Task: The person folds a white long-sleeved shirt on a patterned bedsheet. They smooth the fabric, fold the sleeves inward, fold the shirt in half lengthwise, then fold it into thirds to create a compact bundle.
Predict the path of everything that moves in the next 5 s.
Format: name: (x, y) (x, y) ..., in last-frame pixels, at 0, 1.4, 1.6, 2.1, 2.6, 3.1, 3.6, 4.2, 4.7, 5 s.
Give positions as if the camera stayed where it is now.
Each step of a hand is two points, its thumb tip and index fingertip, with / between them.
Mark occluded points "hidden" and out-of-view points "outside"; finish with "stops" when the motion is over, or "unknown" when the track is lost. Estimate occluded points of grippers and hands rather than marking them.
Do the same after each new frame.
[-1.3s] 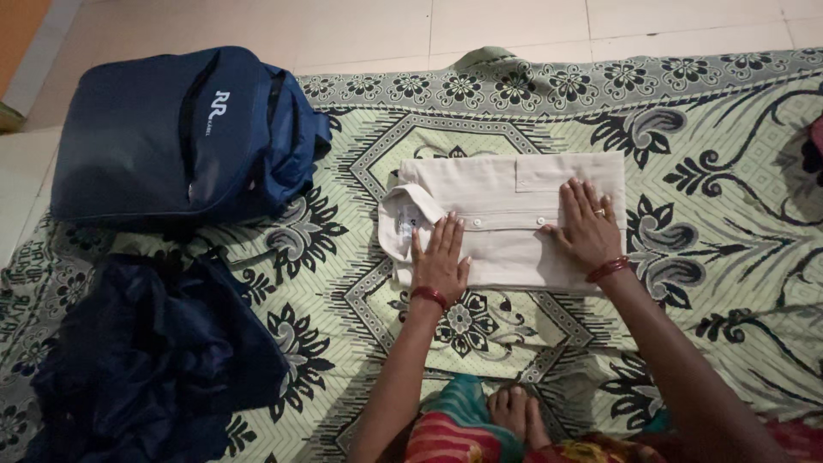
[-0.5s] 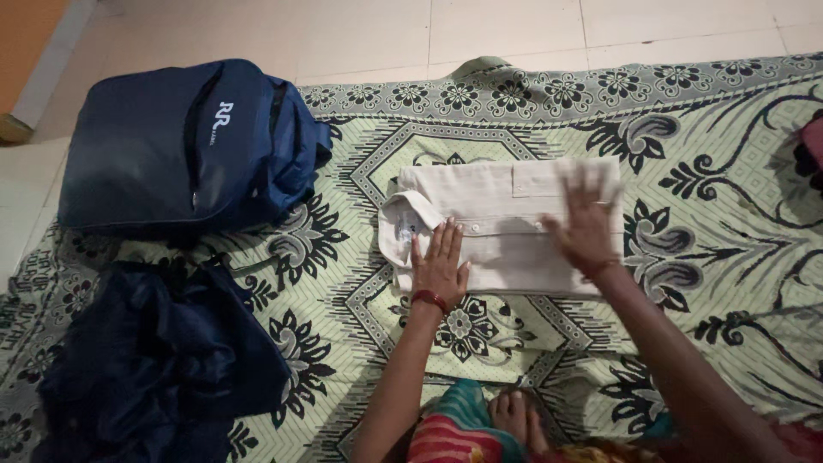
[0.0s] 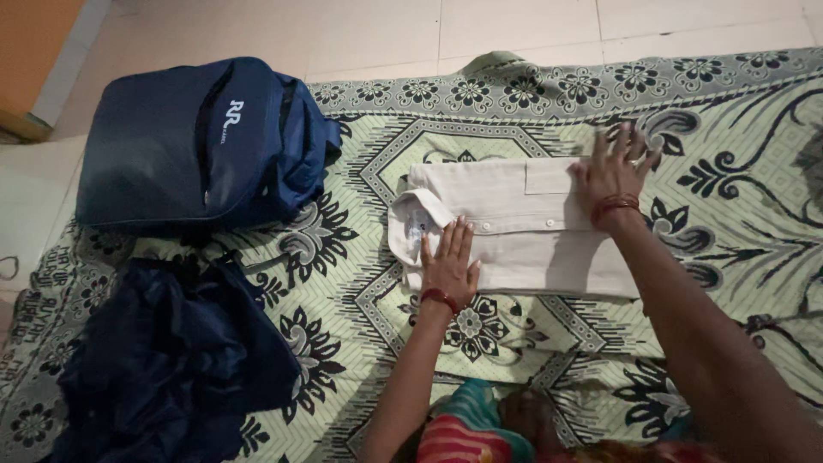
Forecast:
left hand: (476, 263)/(468, 225) (481, 258)/(470, 222) (485, 256)/(471, 221) (475, 262)/(467, 223) (474, 266)/(466, 226) (476, 263)/(467, 224) (476, 263)/(468, 225) (477, 263)/(469, 224) (484, 288)/(485, 260) (494, 291)/(487, 260)
right hand: (575, 162)/(600, 130) (437, 190)/(421, 161) (442, 192)/(434, 158) (487, 201)/(484, 162) (498, 238)/(485, 200) (519, 186)/(526, 147) (553, 217)/(563, 177) (632, 212)/(653, 188) (616, 229)/(637, 216) (616, 229)/(621, 230)

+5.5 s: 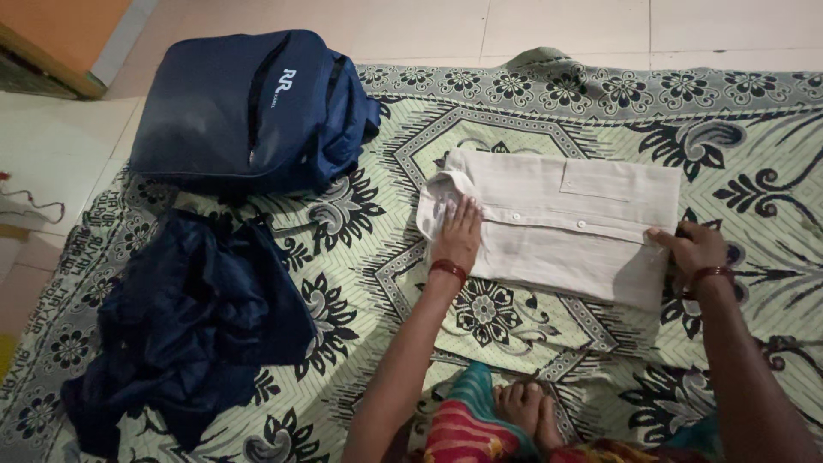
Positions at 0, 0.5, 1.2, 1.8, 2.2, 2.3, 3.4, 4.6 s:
left hand: (470, 230)/(478, 206) (473, 224)/(483, 207) (436, 220)/(416, 212) (436, 242)/(426, 235) (434, 231)/(421, 235) (433, 234)/(421, 230) (418, 184)/(420, 180) (510, 244)/(508, 205)
right hand: (652, 234)/(665, 242) (536, 225)/(545, 189) (457, 238)/(468, 197) (457, 238)/(469, 195) (455, 237)/(467, 195) (455, 238)/(468, 195) (455, 241)/(463, 198) (601, 243)/(629, 206)

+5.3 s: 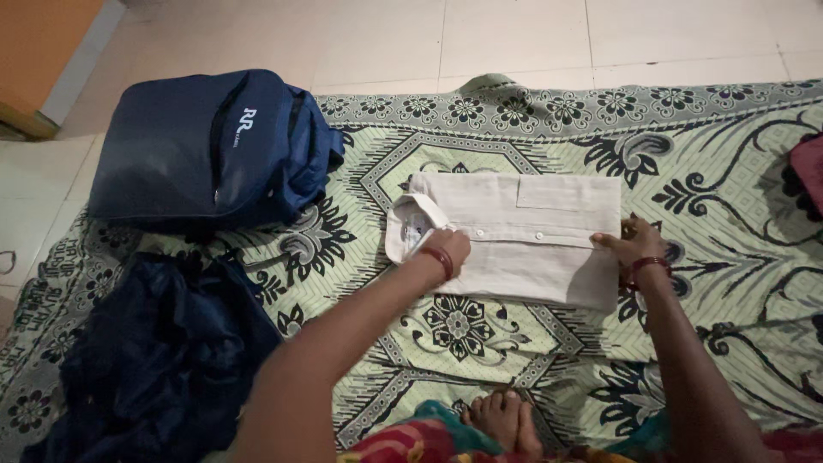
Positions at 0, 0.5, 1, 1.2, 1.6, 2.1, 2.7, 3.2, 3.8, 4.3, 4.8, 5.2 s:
white button-up shirt: (509, 239) (517, 219) (421, 147) (451, 137) (503, 209) (511, 220) (515, 219) (514, 221) (520, 213) (507, 212) (476, 200) (464, 191)
left hand: (459, 256)/(459, 244) (451, 256)/(463, 227) (465, 183)/(455, 151) (443, 165)/(431, 137) (462, 253)/(451, 225) (429, 272)/(425, 265) (532, 244)/(523, 208) (536, 244)/(527, 206) (517, 212)/(514, 184) (509, 203)/(522, 181) (488, 218)/(493, 197) (474, 218)/(483, 201)
right hand: (595, 237)/(617, 226) (604, 186)/(604, 186) (454, 132)/(451, 147) (494, 139)/(485, 162) (595, 222)/(593, 231) (627, 246)/(617, 251) (613, 249)/(631, 235) (611, 250)/(621, 238) (619, 240)/(624, 218) (573, 219)/(580, 195) (515, 199)/(531, 165) (440, 201)/(458, 162)

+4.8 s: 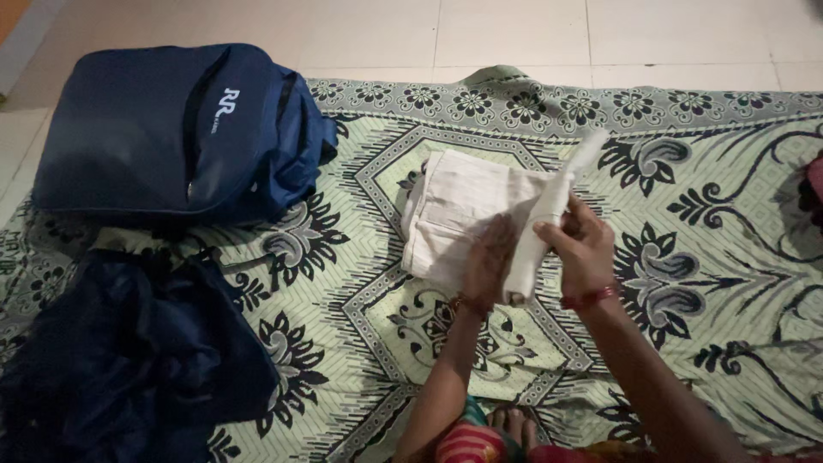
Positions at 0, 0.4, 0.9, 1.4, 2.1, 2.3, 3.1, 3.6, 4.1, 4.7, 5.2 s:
white button-up shirt: (491, 221) (473, 208) (469, 208) (466, 216) (464, 218) (464, 217) (465, 219) stops
left hand: (500, 240)/(504, 216) (485, 238)/(493, 219) (473, 239)/(486, 220) (467, 237)/(483, 218) (463, 237)/(485, 219) (453, 243)/(478, 224) (401, 250)/(411, 245) (402, 251)/(409, 245) (402, 252)/(402, 245) (457, 213)/(454, 188) (454, 220)/(449, 186)
right hand: (540, 228)/(556, 191) (450, 219)/(472, 178) (416, 221)/(437, 188) (437, 209)/(440, 203) (453, 196)/(450, 162) (451, 196)/(447, 163) (427, 221)/(415, 181) (426, 193)/(418, 160) (503, 182)/(486, 138) (461, 245)/(470, 207) (469, 248)/(497, 210)

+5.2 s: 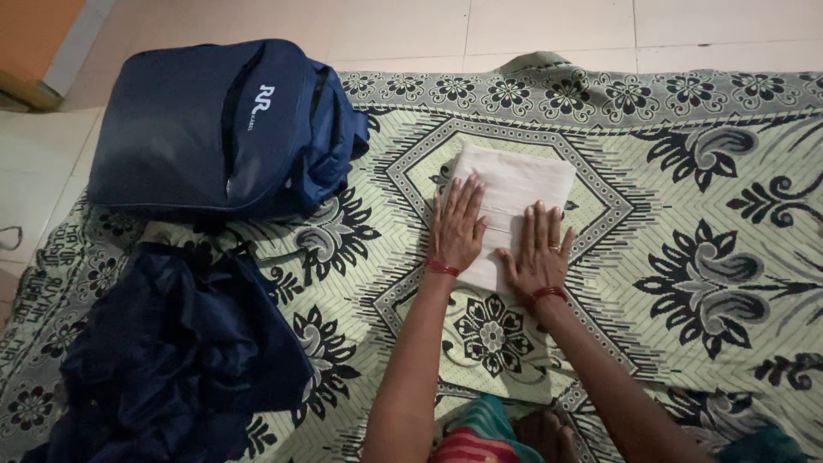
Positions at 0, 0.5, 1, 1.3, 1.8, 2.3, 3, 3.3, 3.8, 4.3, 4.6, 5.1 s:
left hand: (485, 218)/(480, 184) (485, 216)/(480, 182) (485, 217)/(479, 184) (484, 218)/(479, 184) (485, 215)/(477, 183) (481, 212)/(476, 183) (506, 206)/(503, 175) (488, 204)/(481, 171) (445, 197)/(435, 171) (486, 232)/(482, 197) stops
right hand: (501, 247)/(531, 207) (547, 261)/(584, 232) (512, 218)/(535, 182) (545, 220)/(570, 192) (504, 224)/(519, 189) (490, 223)/(507, 185) (495, 228)/(510, 188) (490, 227)/(509, 190) (489, 226)/(510, 190) (490, 227)/(508, 190) (505, 231)/(528, 192) (544, 234)/(579, 212)

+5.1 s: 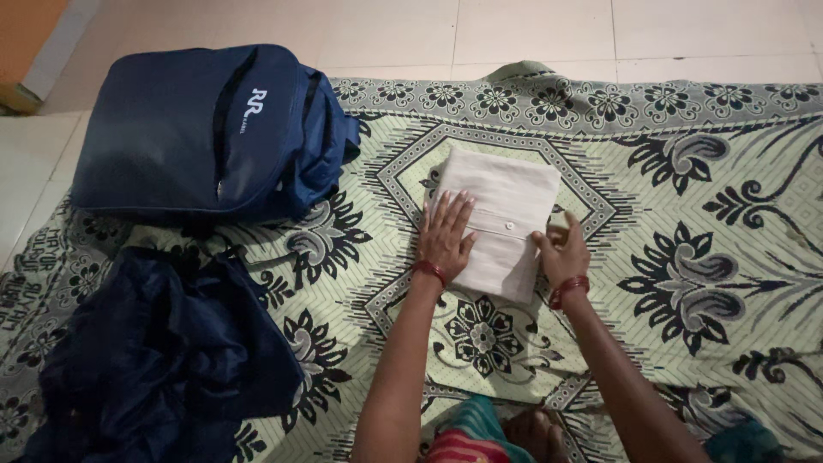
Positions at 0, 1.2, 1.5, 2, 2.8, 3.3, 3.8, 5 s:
white button-up shirt: (495, 223) (495, 175) (500, 208) (491, 242) (495, 241) (494, 239) (488, 234) (484, 230)
left hand: (475, 233)/(471, 198) (483, 206)/(455, 181) (432, 214)/(461, 196) (393, 209)/(434, 200) (428, 231)/(423, 219) (424, 233)/(415, 221) (418, 216)/(414, 216) (412, 213)/(409, 202)
right hand: (534, 235)/(568, 213) (509, 217)/(516, 183) (506, 238)/(475, 221) (500, 292)/(474, 262) (512, 236)/(510, 212) (520, 181)/(527, 170) (527, 162)/(533, 160) (524, 166)/(525, 159)

